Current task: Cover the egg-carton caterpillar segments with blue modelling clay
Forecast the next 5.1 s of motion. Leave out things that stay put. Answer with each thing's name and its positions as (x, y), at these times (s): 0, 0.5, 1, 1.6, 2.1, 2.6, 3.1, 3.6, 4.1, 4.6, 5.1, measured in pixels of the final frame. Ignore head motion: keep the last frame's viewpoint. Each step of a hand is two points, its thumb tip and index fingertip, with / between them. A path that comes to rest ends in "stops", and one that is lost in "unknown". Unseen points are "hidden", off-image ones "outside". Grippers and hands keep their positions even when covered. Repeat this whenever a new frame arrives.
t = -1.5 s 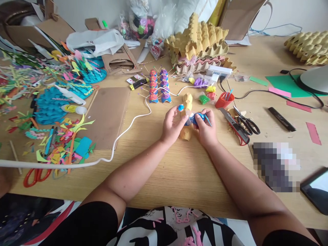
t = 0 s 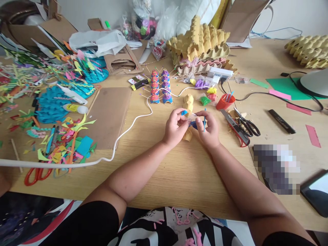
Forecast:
small piece of blue clay: (184, 113) (185, 112) (185, 113) (186, 114) (192, 119) (196, 119) (193, 119) (191, 122) stops
clear packet of blue clay: (195, 122) (194, 122) (194, 123) (204, 121) hidden hidden hidden (206, 118) stops
thin blue sculpting tool: (204, 124) (203, 123) (203, 123) (212, 119) (202, 123) (205, 123) (204, 123) (201, 125) (200, 125) stops
left hand: (193, 119)/(185, 111) (192, 119)/(186, 111) (193, 120)/(185, 112) (173, 110)/(186, 113) (176, 113)/(192, 119) (191, 120)/(191, 111) (192, 119)/(190, 119) (188, 117)/(190, 122) (189, 117)/(190, 123) (191, 119)/(190, 125) (188, 117)/(189, 123)
right hand: (195, 117)/(194, 117) (194, 118)/(193, 123) (195, 118)/(194, 124) (203, 114)/(205, 112) (189, 121)/(189, 116) (198, 116)/(195, 123) (199, 117)/(194, 123) (194, 119)/(194, 128) (191, 121)/(192, 128) (193, 119)/(194, 129) (190, 124)/(190, 128)

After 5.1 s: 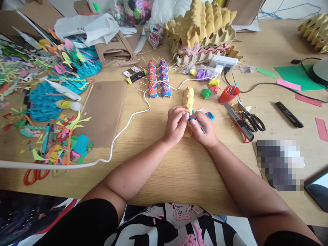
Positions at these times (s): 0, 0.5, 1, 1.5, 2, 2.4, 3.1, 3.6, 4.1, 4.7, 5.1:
thin blue sculpting tool: (200, 123) (205, 122) (205, 121) (204, 122) (203, 121) (201, 122) (258, 154) (232, 141) (206, 120) (202, 123) (204, 123)
right hand: (190, 120)/(190, 124) (200, 113)/(195, 125) (196, 112)/(196, 125) (195, 113)/(195, 125) (193, 115)/(195, 125) (194, 114)/(196, 126) (239, 151)/(246, 145) (213, 143)/(219, 136) (194, 121)/(194, 115) (194, 118)/(194, 124) (196, 116)/(196, 125)

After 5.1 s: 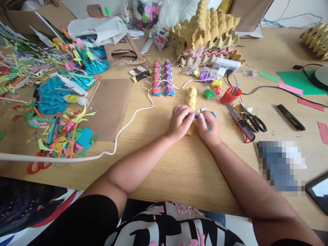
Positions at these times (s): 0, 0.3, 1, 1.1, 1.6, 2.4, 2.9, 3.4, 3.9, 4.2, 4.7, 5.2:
left hand: (195, 113)/(193, 117) (193, 111)/(192, 116) (195, 113)/(193, 118) (195, 113)/(193, 118) (196, 112)/(193, 119) (195, 112)/(193, 117) (194, 111)/(192, 119) (194, 111)/(192, 118) (190, 109)/(192, 118) (195, 112)/(193, 118) (193, 110)/(189, 121) (189, 108)/(190, 119)

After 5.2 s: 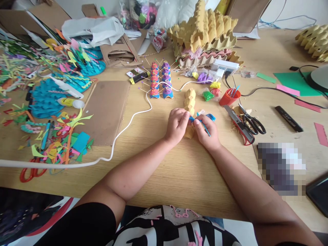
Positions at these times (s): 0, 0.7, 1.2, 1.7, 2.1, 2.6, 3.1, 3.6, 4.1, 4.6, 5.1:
yellow egg-carton strip: (190, 112) (190, 112) (190, 112) (190, 112) (190, 112) (190, 112) (190, 112) (190, 112) (194, 105) (194, 104) (193, 102)
small piece of blue clay: (191, 119) (194, 119) (193, 121) (193, 122) (195, 120) (193, 120) (187, 127) (185, 128) (199, 115) (199, 113) (195, 114)
thin blue sculpting tool: (204, 125) (205, 122) (204, 125) (204, 126) (206, 125) (204, 124) (203, 130) (200, 131) (212, 123) (212, 121) (208, 120)
left hand: (188, 112)/(189, 122) (194, 114)/(191, 120) (194, 114)/(189, 123) (193, 113)/(187, 127) (193, 114)/(191, 121) (192, 113)/(189, 122) (178, 107)/(186, 112) (173, 105)/(182, 109) (189, 110)/(186, 112) (193, 114)/(188, 111) (191, 114)/(188, 111)
right hand: (195, 120)/(194, 126) (196, 118)/(196, 122) (195, 118)/(194, 126) (194, 119)/(195, 129) (199, 116)/(197, 128) (195, 119)/(195, 124) (192, 124)/(191, 131) (187, 125)/(185, 130) (204, 115)/(199, 121) (205, 115)/(201, 116) (198, 117)/(197, 117)

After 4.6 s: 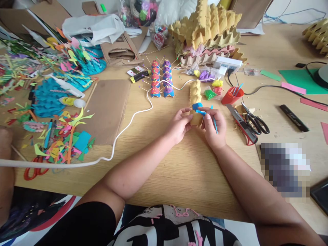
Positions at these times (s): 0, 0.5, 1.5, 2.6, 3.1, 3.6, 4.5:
small piece of blue clay: (200, 112) (197, 113) (195, 114) (195, 116) stops
thin blue sculpting tool: (214, 120) (210, 119) (208, 120) (211, 119) (208, 120) (207, 122) (206, 122)
right hand: (206, 114)/(202, 116) (199, 116)/(199, 117) (194, 117)/(195, 117) (200, 115)/(198, 116) (196, 115)/(200, 121) (199, 115)/(199, 123) (197, 115)/(197, 123)

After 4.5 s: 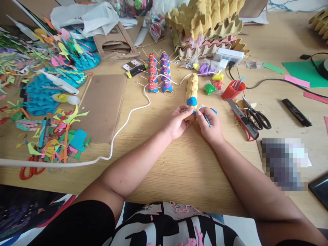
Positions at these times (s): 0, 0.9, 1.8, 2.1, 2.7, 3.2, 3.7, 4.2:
left hand: (196, 108)/(186, 108) (194, 107)/(187, 107) (188, 106)/(188, 106) (187, 104)/(188, 105) (191, 105)/(187, 107) (189, 104)/(188, 106) (188, 104)/(187, 105) (194, 112)/(189, 106)
right hand: (197, 111)/(197, 119) (201, 107)/(201, 116) (197, 108)/(201, 117) (197, 108)/(201, 116) (197, 107)/(201, 116) (197, 108)/(200, 116) (196, 107)/(200, 116) (202, 105)/(203, 114)

